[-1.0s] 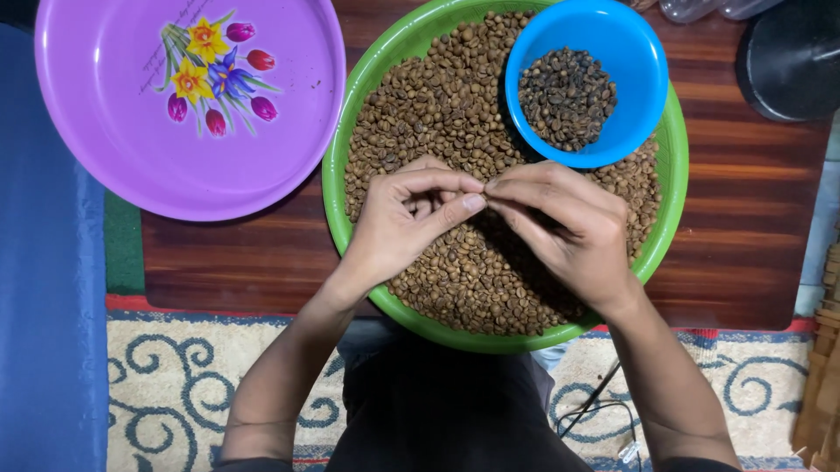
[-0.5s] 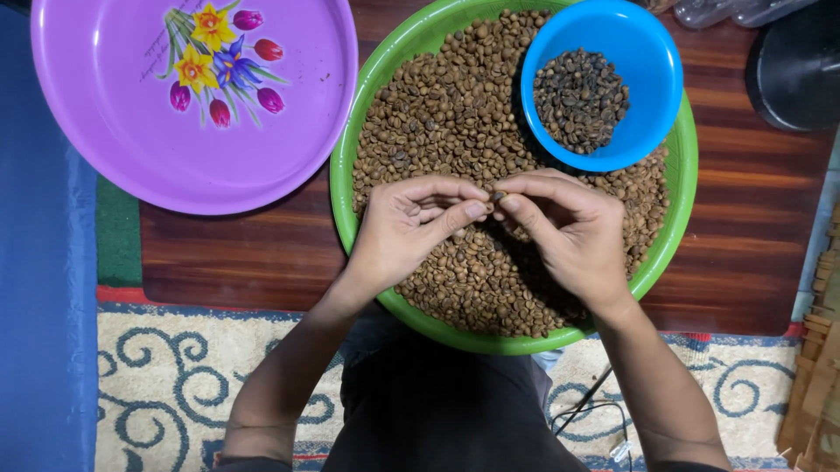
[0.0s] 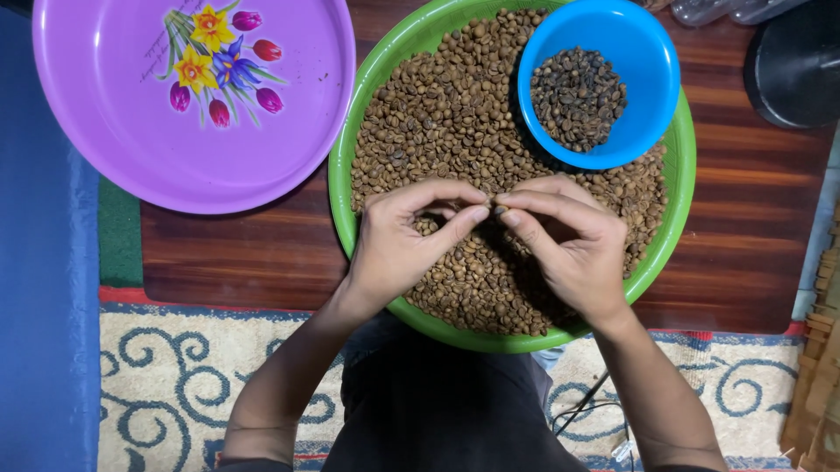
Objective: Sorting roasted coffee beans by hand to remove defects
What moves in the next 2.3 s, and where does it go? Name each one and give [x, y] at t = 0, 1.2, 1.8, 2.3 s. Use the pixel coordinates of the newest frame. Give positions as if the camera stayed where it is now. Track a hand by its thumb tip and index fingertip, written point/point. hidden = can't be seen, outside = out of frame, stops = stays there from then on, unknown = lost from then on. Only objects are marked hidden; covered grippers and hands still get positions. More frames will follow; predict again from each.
left hand: [480, 213]/[485, 193] [456, 207]/[454, 163] [493, 294]/[494, 212] [469, 232]/[479, 174]
right hand: [501, 210]/[500, 200] [542, 247]/[537, 210] [584, 273]/[590, 206] [540, 258]/[533, 178]

